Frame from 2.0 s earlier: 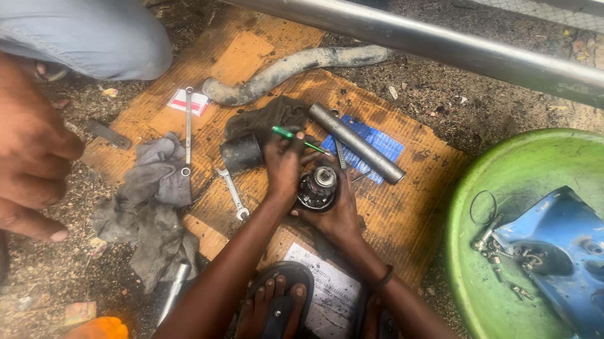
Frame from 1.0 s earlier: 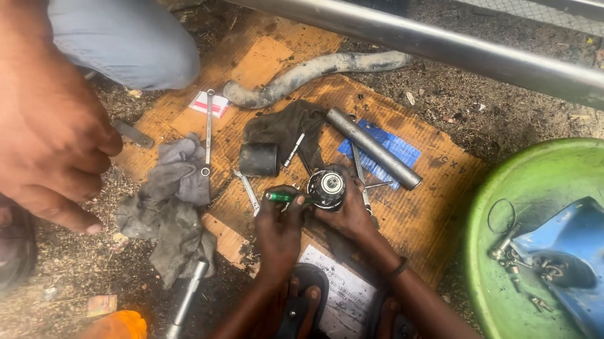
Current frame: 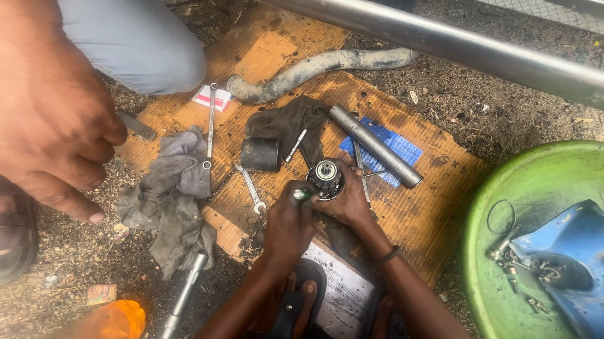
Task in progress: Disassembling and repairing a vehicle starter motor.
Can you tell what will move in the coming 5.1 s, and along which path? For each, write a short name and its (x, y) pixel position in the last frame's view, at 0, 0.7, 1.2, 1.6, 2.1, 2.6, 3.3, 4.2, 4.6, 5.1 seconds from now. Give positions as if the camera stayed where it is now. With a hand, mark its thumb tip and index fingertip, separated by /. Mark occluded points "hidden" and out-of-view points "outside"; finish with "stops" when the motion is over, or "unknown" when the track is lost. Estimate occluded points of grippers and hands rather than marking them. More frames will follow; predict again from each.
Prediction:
green screwdriver: (302, 195) (294, 193) (298, 194) (302, 193) (286, 183) (312, 175) (321, 178) (333, 196) (309, 191) (311, 197)
starter motor armature with end cap: (326, 179) (327, 179) (327, 180) (327, 178) (334, 183) (345, 183) (350, 186) (347, 185) stops
left hand: (311, 199)/(314, 191) (306, 193)/(303, 189) (311, 194)/(303, 189) (313, 193)/(308, 187) (303, 186)/(301, 183) (324, 181)/(320, 171) (332, 184)/(327, 182) (328, 200)/(338, 188) (325, 196)/(323, 189) (327, 197)/(318, 194)
right hand: (312, 203)/(328, 165) (309, 201)/(327, 166) (309, 201)/(324, 168) (307, 198)/(327, 166) (321, 207)/(332, 169) (348, 221)/(339, 170) (325, 209)/(337, 174) (330, 208)/(338, 182) (325, 214)/(337, 182) (319, 209)/(336, 180)

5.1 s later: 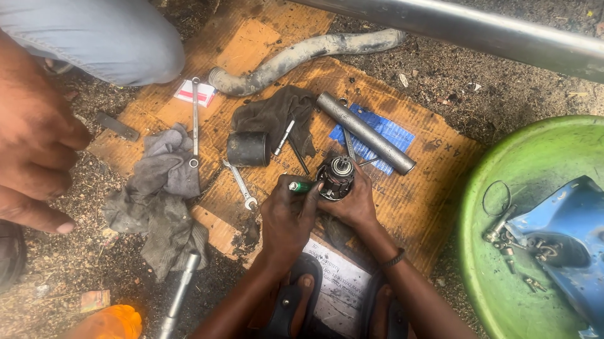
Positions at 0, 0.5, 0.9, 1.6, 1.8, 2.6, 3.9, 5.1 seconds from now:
green screwdriver: (302, 187) (302, 183) (327, 103) (324, 63) (324, 120) (340, 165) (340, 145) (362, 156)
starter motor armature with end cap: (337, 176) (337, 178) (366, 124) (417, 116) (405, 118) (406, 128) (417, 120) (452, 131)
left hand: (318, 187)/(310, 184) (316, 182)/(306, 185) (344, 101)/(330, 73) (365, 90)/(339, 71) (349, 145)/(340, 116) (340, 178)/(354, 168) (377, 170)/(367, 149) (397, 175)/(375, 161)
right hand: (313, 199)/(328, 170) (312, 195)/(327, 172) (337, 150)/(358, 116) (387, 182)/(398, 84) (379, 184)/(382, 108) (390, 184)/(389, 89) (392, 181)/(395, 82) (432, 199)/(418, 113)

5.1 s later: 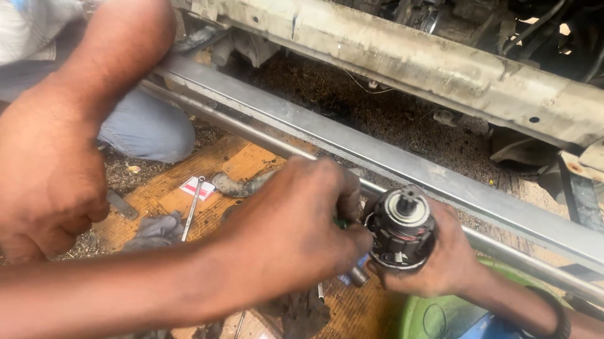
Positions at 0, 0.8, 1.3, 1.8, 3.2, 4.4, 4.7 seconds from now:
starter motor armature with end cap: (401, 229) (432, 226) (434, 225) (433, 232) (388, 189) (418, 211) (432, 203)
left hand: (359, 237)/(348, 229) (362, 206)/(337, 205) (357, 217)/(343, 195) (358, 232)/(347, 197) (398, 293)/(405, 255) unknown
right hand: (387, 276)/(380, 213) (397, 277)/(401, 197) (404, 282)/(399, 200) (397, 293)/(396, 206) (387, 263)/(393, 183) (423, 214)/(426, 181) (430, 220)/(438, 183)

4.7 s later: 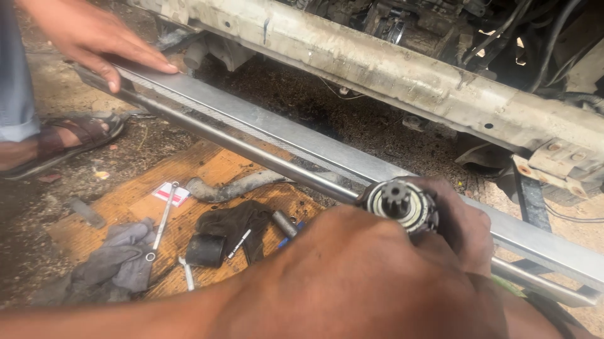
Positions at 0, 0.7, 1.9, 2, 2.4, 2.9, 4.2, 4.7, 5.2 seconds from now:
green screwdriver: hidden (357, 163) (345, 172) (344, 168) (344, 168) (378, 176) (131, 245) stops
starter motor armature with end cap: (400, 209) (357, 228) (366, 223) (366, 217) (366, 215) (369, 210) (287, 250) (293, 235) (286, 226)
black cylindrical motor housing: (206, 250) (206, 250) (206, 250) (206, 250) (206, 250) (206, 250) (219, 247) (231, 214) (236, 204)
right hand: (399, 225)/(405, 190) (347, 257)/(389, 181) (372, 251)/(365, 188) (373, 248)/(365, 187) (373, 247)/(368, 185) (370, 241)/(369, 182) (293, 245)/(286, 243) (300, 239)/(291, 231) (291, 223)/(281, 219)

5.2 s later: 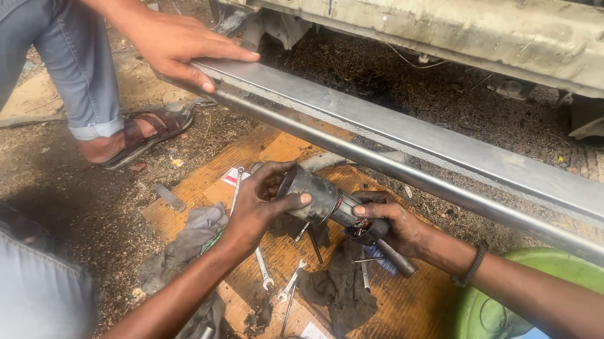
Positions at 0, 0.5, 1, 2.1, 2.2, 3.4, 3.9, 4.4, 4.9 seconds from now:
starter motor armature with end cap: (354, 215) (345, 211) (318, 223) (301, 242) (295, 241) (298, 254) (304, 259) (316, 260) (410, 276)
black cylindrical motor housing: (309, 195) (313, 190) (295, 186) (298, 200) (292, 201) (301, 239) (308, 235) (323, 237) (432, 272)
left hand: (307, 201)/(298, 168) (307, 188)/(295, 160) (316, 178)/(280, 149) (313, 214)/(283, 190) (301, 215)/(275, 203) (319, 267)/(297, 224) (301, 234)/(294, 222) (304, 225)/(297, 219) (372, 259)/(377, 256)
right hand: (361, 212)/(347, 207) (353, 185)/(335, 204) (336, 191)/(313, 195) (327, 223)/(307, 217) (332, 213)/(328, 213) (314, 218)/(314, 222) (313, 216)/(324, 210) (348, 213)/(329, 214) (457, 251)/(436, 251)

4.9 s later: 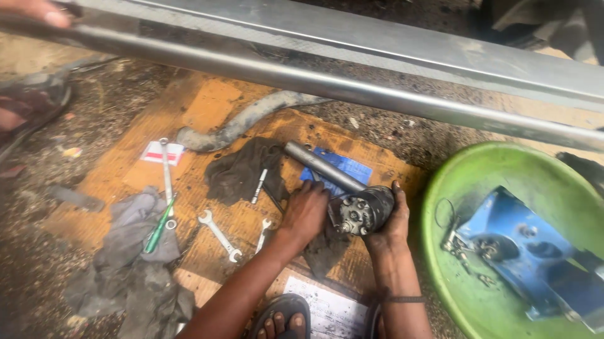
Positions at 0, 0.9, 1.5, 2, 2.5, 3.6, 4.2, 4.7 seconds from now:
starter motor armature with end cap: (355, 215) (346, 199) (317, 206) (310, 207) (283, 220) (292, 213) (281, 220) (293, 216)
black cylindrical motor housing: (374, 206) (352, 183) (331, 184) (324, 186) (292, 196) (312, 188) (295, 190) (313, 190)
long thin through bolt: (307, 218) (327, 216) (297, 211) (277, 217) hidden (276, 266) (265, 262) (255, 259)
left hand: (318, 207)/(323, 203) (316, 226)/(319, 214) (295, 220)/(296, 202) (300, 210)/(271, 182) (297, 249)/(280, 218) (284, 224)/(274, 203) (299, 240)/(257, 192) (306, 241)/(283, 210)
right hand: (394, 182)/(375, 186) (374, 167)/(343, 168) (359, 166)/(324, 163) (354, 166)/(315, 163) (323, 165)/(292, 151) (336, 174)/(309, 152) (322, 170)/(291, 160) (342, 176)/(304, 160)

